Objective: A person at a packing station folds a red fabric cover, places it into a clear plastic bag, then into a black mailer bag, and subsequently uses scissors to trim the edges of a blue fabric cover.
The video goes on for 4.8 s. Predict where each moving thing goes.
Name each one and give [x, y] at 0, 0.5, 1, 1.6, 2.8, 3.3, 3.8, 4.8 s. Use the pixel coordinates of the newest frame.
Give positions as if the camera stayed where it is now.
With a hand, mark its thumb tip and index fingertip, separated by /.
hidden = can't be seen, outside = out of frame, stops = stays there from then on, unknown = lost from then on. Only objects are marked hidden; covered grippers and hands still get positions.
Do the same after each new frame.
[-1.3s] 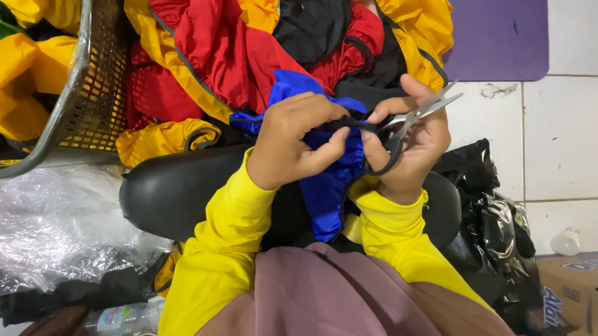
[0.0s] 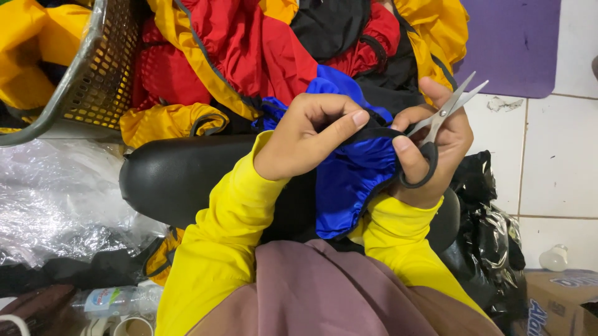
blue fabric cover with black trim: [348, 168] [350, 171] [353, 174] [363, 165] [327, 167] [328, 172] [328, 173] [329, 181]
black-handled scissors: [437, 119] [434, 119] [442, 116] [457, 101] [391, 161] [381, 155] [383, 157] [430, 138]
left hand: [364, 112]/[367, 135] [364, 123]/[366, 140] [364, 130]/[375, 138] [364, 143]/[371, 131] [357, 111]/[364, 113] [361, 119]/[372, 126] [361, 119]/[374, 117] [356, 126]/[370, 125]
right hand: [390, 139]/[422, 81] [396, 148]/[412, 87] [410, 145]/[424, 80] [447, 124]/[444, 64] [348, 190]/[375, 143] [340, 174]/[374, 155] [344, 181]/[379, 165] [389, 154]/[411, 122]

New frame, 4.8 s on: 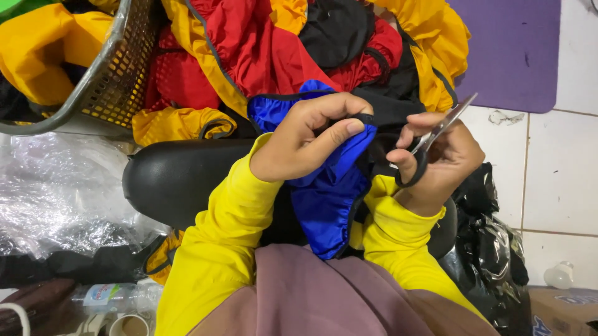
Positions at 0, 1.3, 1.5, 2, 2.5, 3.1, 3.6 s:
blue fabric cover with black trim: [332, 175] [341, 149] [335, 153] [282, 247] [284, 333] outside [365, 332]
black-handled scissors: [430, 138] [456, 130] [454, 129] [480, 261] outside outside outside
left hand: [359, 122]/[372, 124] [295, 112]/[289, 129] [306, 136]/[280, 145] [132, 256]/[153, 242] [138, 317]/[130, 310] outside/[290, 285] outside/[347, 269]
right hand: [390, 152]/[412, 124] [418, 126]/[441, 116] [411, 125]/[442, 111] [442, 248]/[488, 232] outside outside outside

